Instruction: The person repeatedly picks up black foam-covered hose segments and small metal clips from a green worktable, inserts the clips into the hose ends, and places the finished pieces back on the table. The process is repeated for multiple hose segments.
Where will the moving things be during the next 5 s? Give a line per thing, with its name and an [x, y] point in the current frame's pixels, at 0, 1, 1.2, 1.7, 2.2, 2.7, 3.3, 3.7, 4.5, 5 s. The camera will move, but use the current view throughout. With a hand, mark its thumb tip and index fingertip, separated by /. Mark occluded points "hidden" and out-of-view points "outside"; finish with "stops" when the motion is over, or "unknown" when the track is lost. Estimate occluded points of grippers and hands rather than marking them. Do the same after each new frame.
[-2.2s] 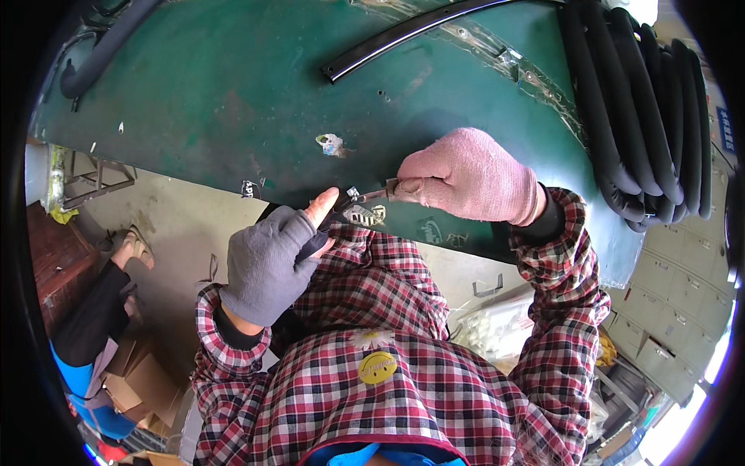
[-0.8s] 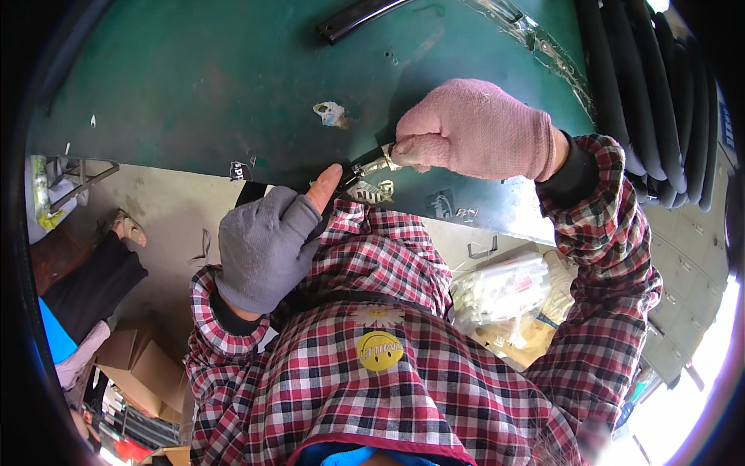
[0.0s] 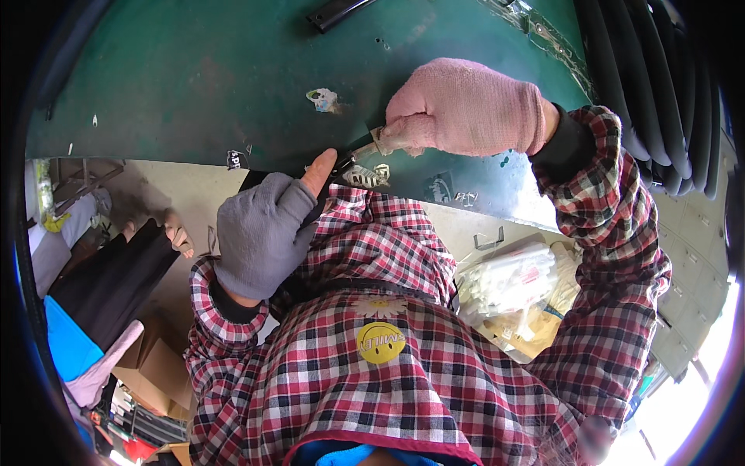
black foam-covered curved tube: [312, 207] [308, 200] [310, 186] [280, 230] [139, 277] [198, 236] hidden [647, 9] [629, 23] [629, 23]
thin metal insertion tool: [387, 141] [368, 150] [382, 143] [390, 169] [463, 67] [507, 11] stops
left hand: [303, 209]/[334, 149] [305, 204]/[332, 147] [314, 186]/[342, 139] [286, 235]/[304, 187] [117, 273]/[77, 209] unknown
right hand: [388, 141]/[409, 142] [370, 146]/[380, 142] [387, 139]/[403, 138] [395, 170]/[395, 170] [429, 30]/[439, 11] [264, 196]/[232, 165] unknown

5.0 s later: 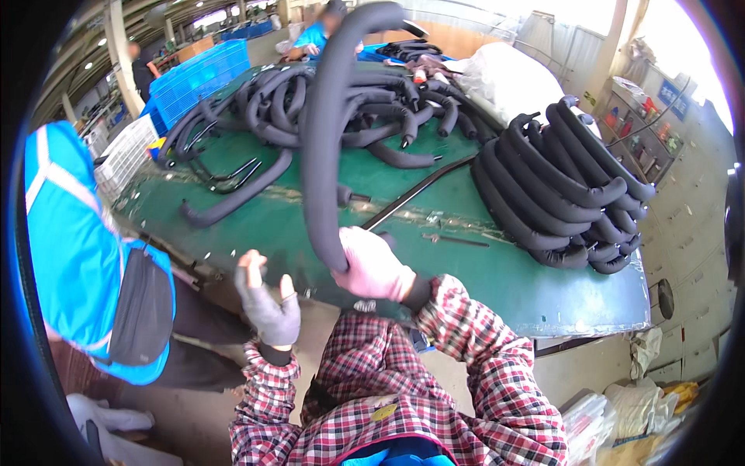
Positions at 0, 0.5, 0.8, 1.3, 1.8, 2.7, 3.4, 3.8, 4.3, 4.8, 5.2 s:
black foam-covered curved tube: [322, 128] [321, 373] [275, 361] [282, 364] [299, 368] [355, 302] [326, 312] [329, 312] [336, 320] [341, 323] [352, 314]
small metal clip: hidden hidden hidden hidden hidden [446, 225] [347, 319] [345, 317] [354, 309] [363, 298] [372, 288]
left hand: [284, 276]/[255, 252] [315, 386]/[299, 371] [304, 371]/[293, 364] [245, 311]/[246, 303] [282, 340]/[274, 332] [351, 326]/[348, 300] [338, 322]/[329, 305] [342, 325]/[331, 308] [342, 336]/[333, 311] [348, 338]/[336, 310] [366, 333]/[350, 306]
right hand: [338, 268]/[335, 254] [321, 384]/[310, 382] [314, 400]/[293, 353] [299, 371]/[297, 367] [303, 370]/[303, 361] [448, 224]/[450, 223] [345, 314]/[341, 312] [346, 318]/[337, 314] [349, 310]/[328, 315] [361, 315]/[345, 312] [385, 285]/[364, 283]

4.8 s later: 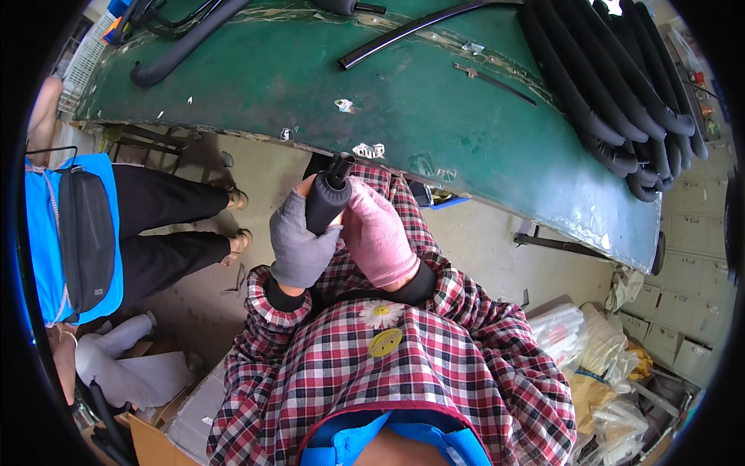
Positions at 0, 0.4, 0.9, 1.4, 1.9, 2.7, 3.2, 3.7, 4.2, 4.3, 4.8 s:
black foam-covered curved tube: [324, 205] [340, 201] [342, 199] [310, 188] [322, 206] [330, 212] [332, 216] [332, 217] [330, 204] [326, 197] [263, 251]
thin metal insertion tool: [496, 82] [496, 82] [496, 82] [496, 82] [492, 131] [382, 148] [378, 151] [367, 156] [358, 158] [357, 154] [465, 104]
small metal clip: [361, 158] [378, 143] [371, 150] [342, 149] [353, 171] [361, 171] [363, 179] hidden hidden hidden hidden
left hand: [336, 215]/[318, 175] [363, 211]/[340, 170] [358, 204]/[336, 165] [327, 196]/[320, 152] [330, 213]/[333, 170] [336, 221]/[339, 173] [335, 227]/[341, 178] [335, 225]/[342, 177] [333, 214]/[338, 169] [337, 207]/[338, 162] [270, 219]/[267, 176]
right hand: [356, 183]/[332, 178] [402, 138]/[364, 134] [392, 141]/[363, 142] [448, 108]/[441, 89] [493, 137]/[490, 128] [391, 158]/[394, 156] [386, 160]/[397, 162] [378, 167]/[387, 166] [366, 169]/[372, 164] [364, 164]/[368, 157] [468, 105]/[475, 104]

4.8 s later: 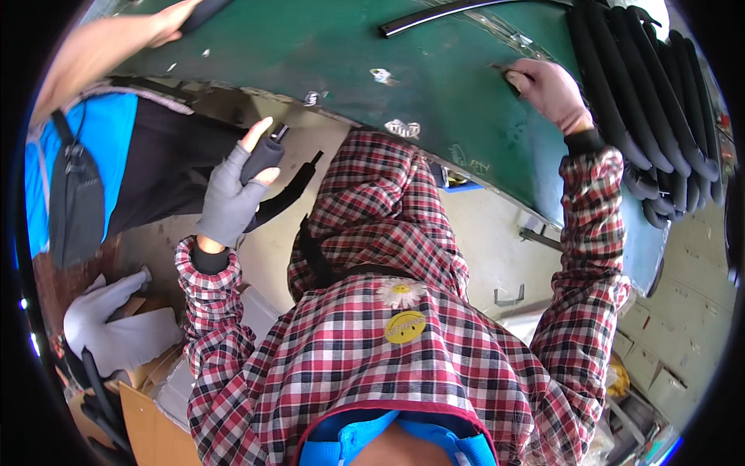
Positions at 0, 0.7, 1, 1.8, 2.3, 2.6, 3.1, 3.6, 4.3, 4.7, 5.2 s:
black foam-covered curved tube: [258, 210] [262, 240] [359, 167] [340, 180] [336, 158] [353, 160] [350, 167] [368, 171] [374, 177] [371, 153] [362, 161]
thin metal insertion tool: [512, 77] [552, 85] [552, 85] [552, 85] [552, 85] [552, 85] [552, 85] [552, 85] [552, 85] [552, 85] [529, 118]
small metal clip: hidden hidden hidden [533, 71] [371, 162] [379, 164] [398, 140] [424, 108] [417, 125] [409, 116] [406, 126]
left hand: [269, 173]/[268, 124] [109, 220]/[108, 181] [365, 181]/[353, 133] [363, 191]/[352, 147] [363, 165]/[352, 131] [372, 169]/[360, 133] [368, 171]/[360, 135] [395, 174]/[384, 138] [388, 168]/[383, 140] [381, 154]/[391, 112] [380, 160]/[394, 120]
right hand: [509, 76]/[517, 76] [404, 180]/[360, 149] [344, 200]/[344, 150] [529, 66]/[527, 62] [373, 157]/[363, 154] [384, 152]/[369, 151] [384, 158]/[358, 148] [442, 109]/[414, 99] [430, 116]/[403, 121] [536, 83]/[544, 70] [530, 137]/[528, 127]

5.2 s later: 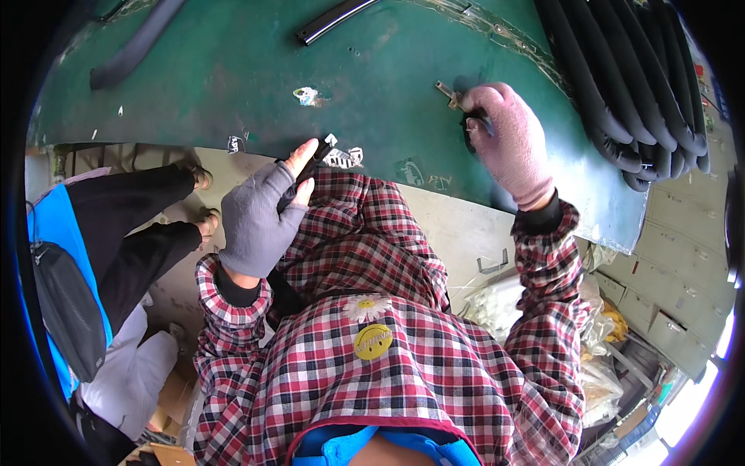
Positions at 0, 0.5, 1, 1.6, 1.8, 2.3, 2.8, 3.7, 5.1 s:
black foam-covered curved tube: [291, 190] [297, 181] [300, 205] [309, 215] [306, 218] [306, 218] [301, 212] [221, 231] [668, 68]
thin metal insertion tool: [471, 111] [475, 129] [378, 145] [369, 146] [368, 147] [364, 150] [355, 154] [504, 95] [522, 89]
small metal clip: [331, 140] [342, 135] [344, 153] [346, 163] [344, 165] hidden hidden hidden hidden
left hand: [311, 183]/[316, 138] [316, 176]/[323, 133] [311, 194]/[321, 152] [310, 204]/[327, 157] [310, 204]/[327, 158] [308, 203]/[328, 160] [309, 198]/[325, 156] [222, 233]/[218, 185] [302, 75]/[303, 61]
right hand: [477, 120]/[473, 110] [473, 126]/[477, 118] [391, 156]/[388, 141] [384, 162]/[386, 147] [382, 162]/[384, 150] [371, 157]/[377, 146] [360, 159]/[367, 148] [480, 95]/[487, 87] [676, 80]/[695, 71]

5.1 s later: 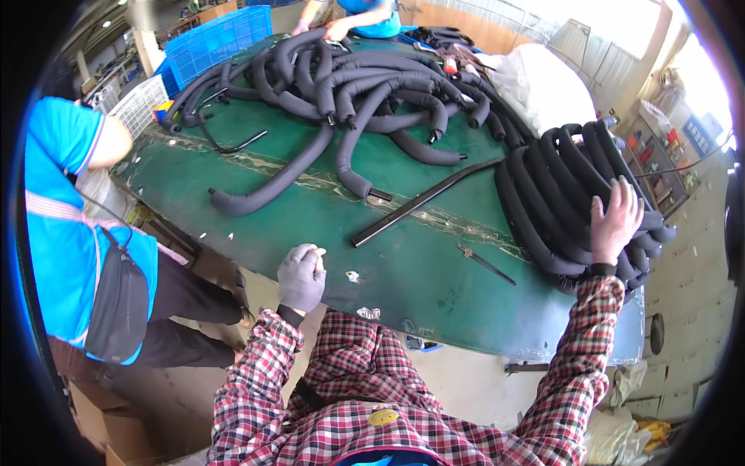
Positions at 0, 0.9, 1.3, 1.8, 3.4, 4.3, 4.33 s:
left hand: [320, 262]/[322, 251] [315, 278]/[324, 266] [271, 97]/[280, 86] [234, 11]/[241, 1] [241, 58]/[238, 50] [251, 44]/[250, 37] [251, 45]/[249, 39]
right hand: [600, 200]/[614, 180] [435, 323]/[435, 296] [414, 290]/[417, 266] [341, 62]/[337, 50] [300, 48]/[315, 48] [313, 36]/[317, 47] [313, 36]/[317, 47]

